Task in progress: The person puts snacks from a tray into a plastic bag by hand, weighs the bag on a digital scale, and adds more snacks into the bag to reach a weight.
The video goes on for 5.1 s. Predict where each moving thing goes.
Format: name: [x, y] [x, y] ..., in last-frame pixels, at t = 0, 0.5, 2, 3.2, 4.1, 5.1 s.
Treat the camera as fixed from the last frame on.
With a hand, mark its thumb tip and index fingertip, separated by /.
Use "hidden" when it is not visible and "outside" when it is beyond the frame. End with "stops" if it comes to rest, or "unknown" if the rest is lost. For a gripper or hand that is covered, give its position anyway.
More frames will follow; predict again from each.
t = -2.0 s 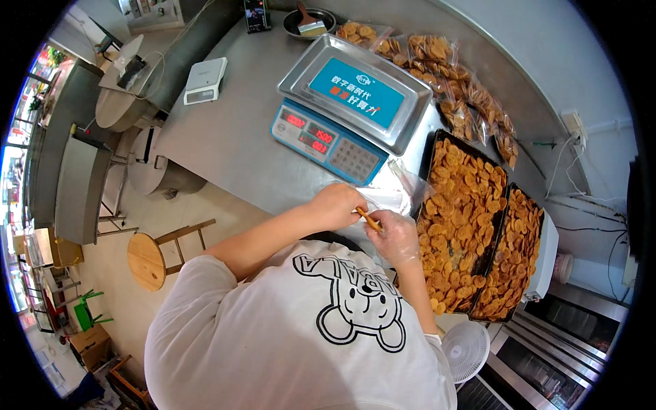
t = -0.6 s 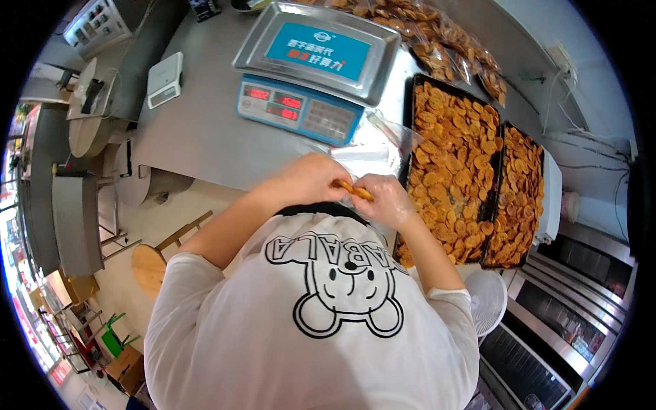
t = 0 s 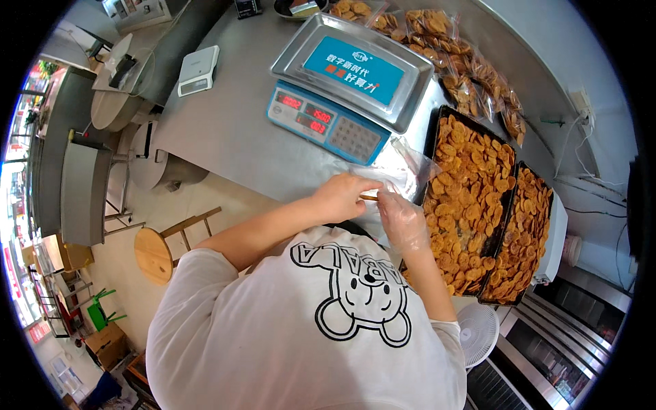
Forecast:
clear plastic zip bag: [366, 212] [367, 204] [365, 200] [421, 219] [372, 195] [376, 198]
handful of golden round snacks: hidden hidden [464, 184] hidden [391, 190] hidden
left hand: [359, 206]/[380, 186] [352, 208]/[379, 189] [357, 199]/[376, 187] [404, 223]/[430, 203] [360, 198]/[377, 174] [365, 201]/[383, 185]
right hand: [380, 207]/[383, 194] [455, 178]/[473, 190] [461, 186]/[473, 186] [462, 193]/[464, 186] [400, 192]/[399, 180] [436, 180]/[447, 150]

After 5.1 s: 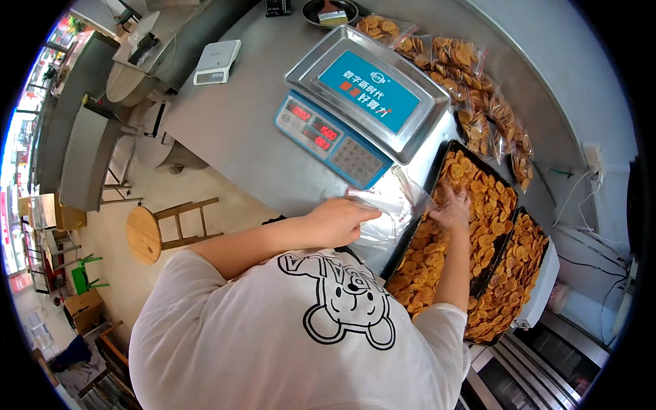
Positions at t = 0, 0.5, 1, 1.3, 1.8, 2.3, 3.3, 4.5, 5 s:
handful of golden round snacks: hidden hidden hidden [468, 219] [440, 237] [378, 224] [370, 217] [373, 220] [379, 219]
left hand: [355, 226]/[376, 213] [356, 227]/[376, 219] [357, 228]/[379, 218] [357, 227]/[378, 213] [368, 233]/[392, 215] [369, 236]/[389, 205] [364, 227]/[382, 200] [366, 227]/[371, 218] [363, 221]/[380, 204]
right hand: [433, 213]/[449, 185] [435, 218]/[458, 198] [435, 219]/[448, 210] [459, 225]/[466, 227] [418, 240]/[444, 224] [373, 229]/[390, 215] [374, 218]/[382, 215] [373, 227]/[380, 218] [376, 224]/[384, 216]

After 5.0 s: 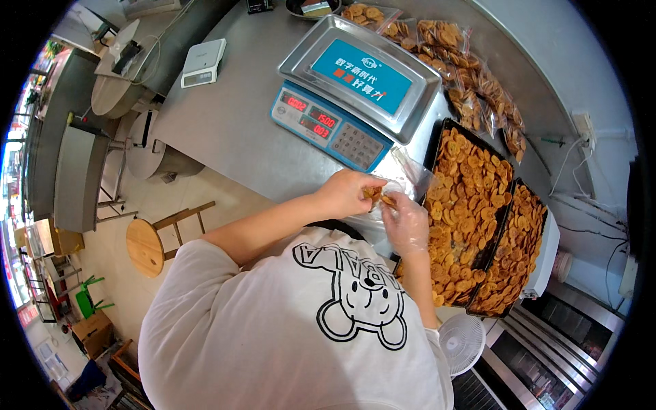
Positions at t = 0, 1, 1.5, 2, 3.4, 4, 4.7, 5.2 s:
handful of golden round snacks: hidden hidden hidden hidden [474, 214] [367, 201] hidden hidden
left hand: [371, 203]/[386, 185] [355, 210]/[373, 187] [353, 215]/[376, 192] [354, 208]/[372, 188] [360, 204]/[376, 186] [357, 209]/[375, 179] [355, 208]/[375, 181] [354, 212]/[374, 187]
right hand: [384, 205]/[391, 196] [444, 200]/[472, 205] [435, 211]/[462, 203] [432, 219]/[459, 209] [469, 209]/[482, 209] [364, 208]/[368, 190] [416, 235]/[446, 231] [433, 214]/[450, 218]

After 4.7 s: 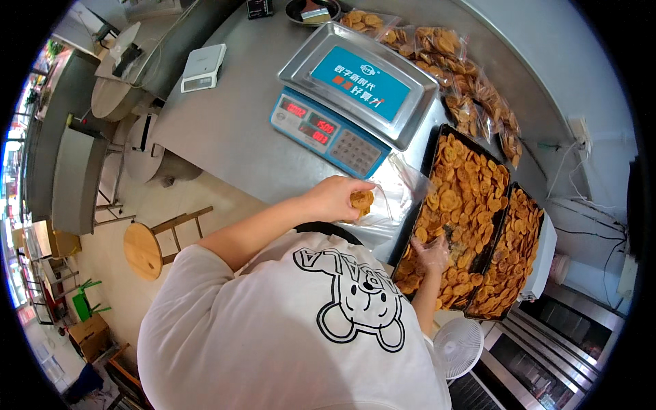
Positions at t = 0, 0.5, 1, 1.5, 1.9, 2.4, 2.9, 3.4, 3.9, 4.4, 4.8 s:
clear plastic zip bag: [364, 202] [363, 203] [358, 203] [360, 204] [373, 100] [367, 84] [367, 89] stops
handful of golden round snacks: hidden [444, 219] [457, 222] [406, 220] hidden hidden hidden hidden hidden hidden hidden
handful of golden round snacks: hidden hidden hidden hidden hidden hidden hidden hidden [446, 236] [405, 165] [385, 119]
left hand: [355, 214]/[374, 187] [353, 217]/[372, 192] [348, 212]/[364, 188] [344, 214]/[368, 182] [371, 86]/[388, 57] [363, 136]/[376, 112] [339, 211]/[354, 203] [338, 217]/[352, 210] [336, 212]/[348, 206] [333, 211]/[342, 204] [308, 207]/[317, 197]
right hand: [414, 240]/[444, 236] [431, 219]/[447, 223] [448, 221]/[463, 219] [389, 223]/[419, 210] [455, 230]/[469, 230] [446, 246]/[457, 246] [432, 234]/[442, 232] [442, 234]/[450, 236] [444, 235]/[447, 234] [409, 161]/[405, 164] [389, 117]/[389, 114]

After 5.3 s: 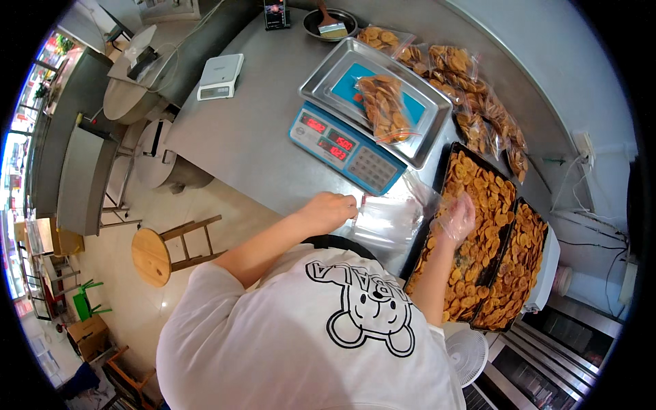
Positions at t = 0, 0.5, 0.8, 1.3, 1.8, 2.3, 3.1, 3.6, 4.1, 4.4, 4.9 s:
clear plastic zip bag: [385, 108] [385, 108] [385, 108] [385, 108] [385, 108] [386, 108] [396, 107] [352, 209] [341, 216] stops
left hand: [343, 218]/[347, 216] [343, 225]/[344, 222] [346, 228]/[345, 225] [350, 224]/[351, 220] [372, 151]/[379, 147] [366, 132]/[373, 130] [389, 106]/[391, 103] [359, 186]/[361, 191] [328, 187]/[328, 196] [347, 217]/[350, 199] [336, 219]/[335, 211]
right hand: [461, 199]/[464, 192] [471, 229]/[472, 225] [466, 226]/[469, 222] [468, 226]/[471, 222] [469, 230]/[472, 226] [468, 234]/[469, 229] [457, 233]/[459, 230] [396, 214]/[405, 197] [380, 225]/[382, 222] [375, 229]/[376, 226] [351, 222]/[352, 220]

